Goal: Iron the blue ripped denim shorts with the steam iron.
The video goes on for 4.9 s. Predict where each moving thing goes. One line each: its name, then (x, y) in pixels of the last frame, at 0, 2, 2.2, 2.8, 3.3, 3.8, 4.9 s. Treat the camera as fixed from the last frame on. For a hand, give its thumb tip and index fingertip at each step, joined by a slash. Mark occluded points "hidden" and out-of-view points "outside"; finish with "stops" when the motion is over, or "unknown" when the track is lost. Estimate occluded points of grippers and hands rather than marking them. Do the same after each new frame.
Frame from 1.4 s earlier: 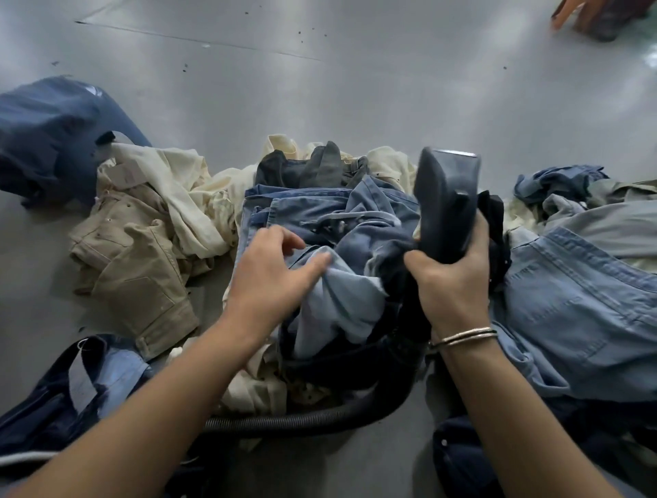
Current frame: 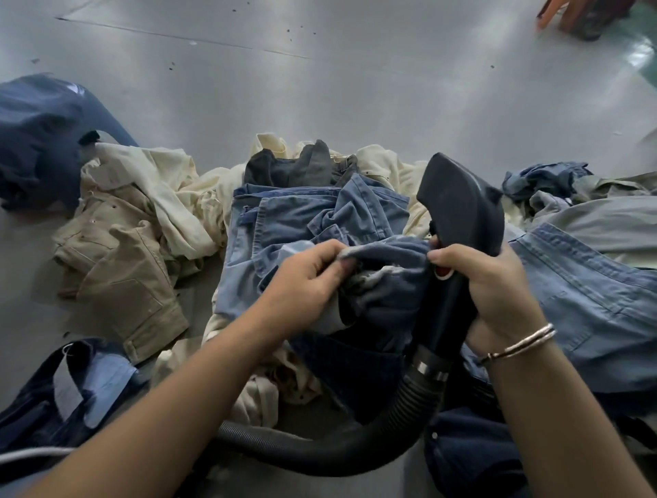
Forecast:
black handheld steam iron with hose: (457, 241) hidden (455, 238) (502, 219) (554, 215) (531, 226) (480, 245)
blue ripped denim shorts: (359, 303) hidden (338, 309) (384, 285) (392, 282) (322, 346) (385, 269)

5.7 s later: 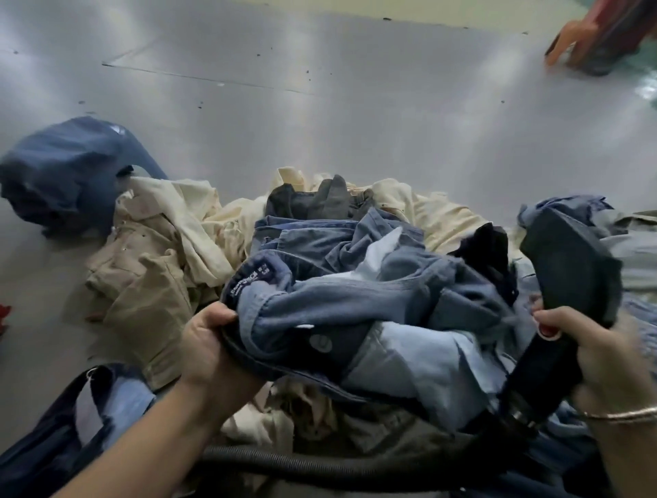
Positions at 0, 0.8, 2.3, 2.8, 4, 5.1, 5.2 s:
black handheld steam iron with hose: (565, 298) (405, 328) (394, 347) (423, 354) (362, 357) (500, 317) (492, 315)
blue ripped denim shorts: (375, 329) (288, 336) (333, 370) (322, 382) (304, 364) (333, 295) (340, 298)
left hand: (258, 307)/(313, 282) (237, 277)/(280, 263) (312, 349)/(341, 324) (324, 386)/(337, 367) (260, 298)/(310, 308) (316, 208)/(310, 188) (279, 220)/(273, 201)
right hand: (531, 310)/(532, 293) (391, 372)/(396, 309) (387, 391)/(379, 358) (408, 395)/(398, 354) (348, 392)/(352, 346) (471, 317)/(494, 306) (461, 321)/(481, 310)

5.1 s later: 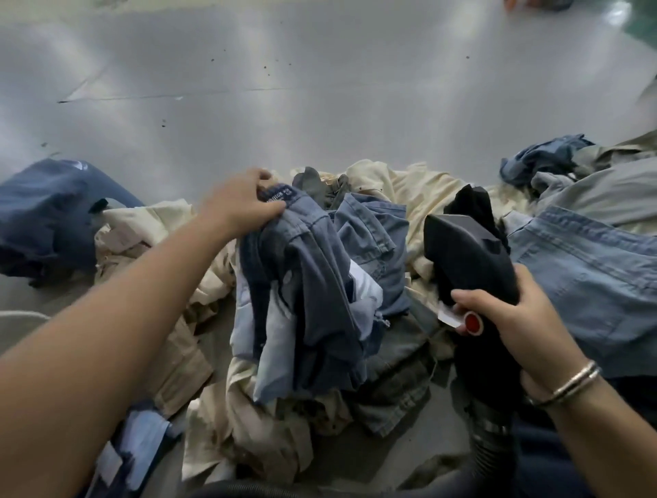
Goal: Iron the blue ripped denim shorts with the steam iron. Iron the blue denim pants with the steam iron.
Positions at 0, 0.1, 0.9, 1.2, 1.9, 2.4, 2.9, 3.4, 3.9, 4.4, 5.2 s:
black handheld steam iron with hose: (477, 282) (469, 281) (369, 329) (384, 314) (359, 337) (363, 258) (363, 368) (417, 242) (382, 297) outside (358, 263)
blue ripped denim shorts: (308, 293) (316, 294) (295, 300) (282, 299) (302, 309) (308, 345) (309, 326) (321, 354) (319, 325) outside (544, 272)
left hand: (280, 207)/(271, 187) (247, 226)/(238, 208) (263, 352)/(263, 348) (311, 338)/(306, 324) (333, 357)/(344, 373) (327, 417)/(331, 439) (327, 378)/(335, 378) (310, 416)/(316, 427) (333, 331)/(318, 315) (628, 208)/(584, 170) (309, 302)/(277, 272)
right hand: (449, 288)/(470, 272) (440, 294)/(458, 279) (358, 356)/(373, 340) (371, 344)/(385, 327) (352, 355)/(369, 344) (349, 270)/(365, 261) (359, 391)/(379, 381) (399, 250)/(416, 244) (369, 328)/(374, 311) (647, 156)/(656, 159) (348, 287)/(353, 279)

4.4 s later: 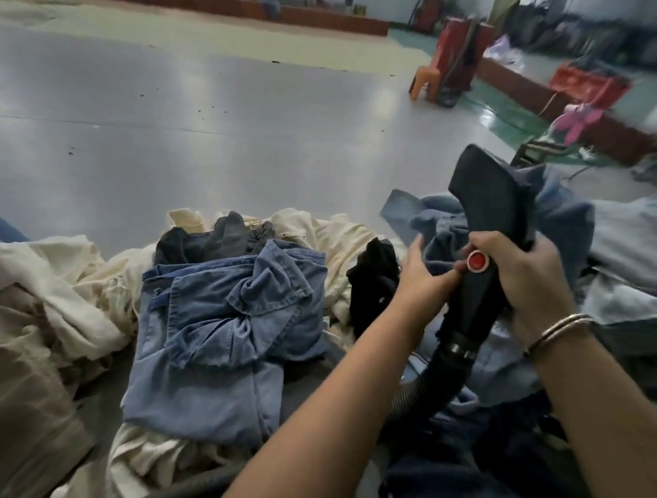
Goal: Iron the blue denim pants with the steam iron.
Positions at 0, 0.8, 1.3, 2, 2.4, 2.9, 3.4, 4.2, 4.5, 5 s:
black handheld steam iron with hose: (493, 226) (269, 311) (308, 313) (341, 313) (379, 298) (379, 312) (372, 291) (345, 307) (340, 322) (335, 311)
blue ripped denim shorts: (483, 231) (423, 317) stops
blue denim pants: (236, 313) (236, 313) (238, 363) (263, 343) (272, 221) (234, 334) (239, 328) (221, 374) (212, 371) (219, 364)
left hand: (468, 267)/(443, 236) (221, 351)/(188, 319) (224, 442)/(213, 417) (234, 263)/(239, 265) (253, 135)/(267, 139) (223, 350)/(219, 349) (212, 387)/(222, 382) outside (277, 393)/(276, 384) (286, 368)/(278, 358)
right hand: (469, 232)/(474, 234) (258, 335)/(263, 327) (296, 334)/(301, 331) (327, 337)/(329, 329) (357, 315)/(378, 308) (359, 330)/(378, 320) (347, 323)/(370, 294) (330, 333)/(344, 312) (327, 347)/(341, 324) (324, 338)/(338, 316)

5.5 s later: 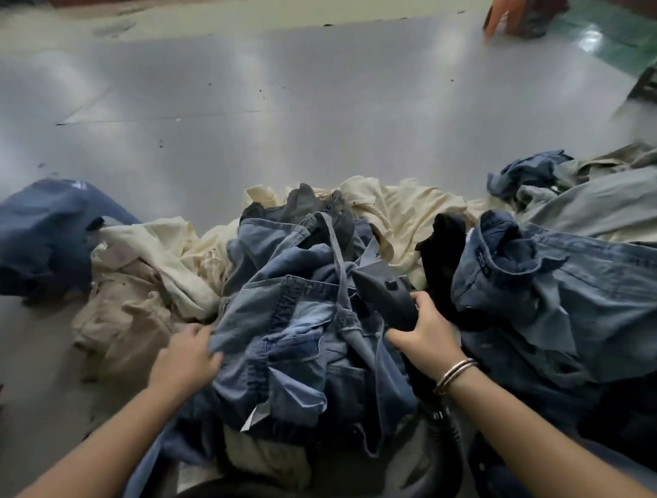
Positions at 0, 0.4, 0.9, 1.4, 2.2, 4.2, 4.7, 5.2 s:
black handheld steam iron with hose: (390, 300) (378, 291) (377, 304) (388, 286) (360, 297) hidden (372, 307) hidden
blue denim pants: (298, 334) (292, 331) (298, 341) (304, 336) (298, 336) hidden hidden (313, 303)
left hand: (219, 352)/(210, 333) (314, 352)/(282, 335) (286, 350)/(264, 321) (323, 315)/(309, 318) (275, 317)/(270, 321) unknown
right hand: (385, 329)/(398, 305) (374, 320)/(383, 293) (377, 330)/(387, 302) (378, 321)/(396, 263) (358, 340)/(360, 271) unknown

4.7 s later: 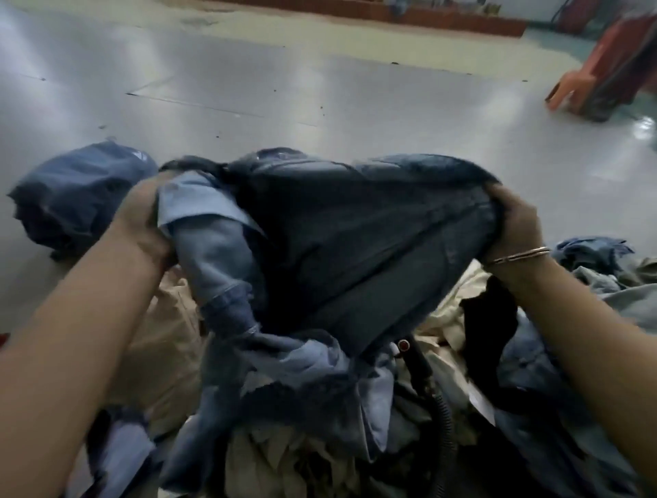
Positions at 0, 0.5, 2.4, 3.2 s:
blue denim pants: hidden (357, 339) (354, 321) (366, 330)

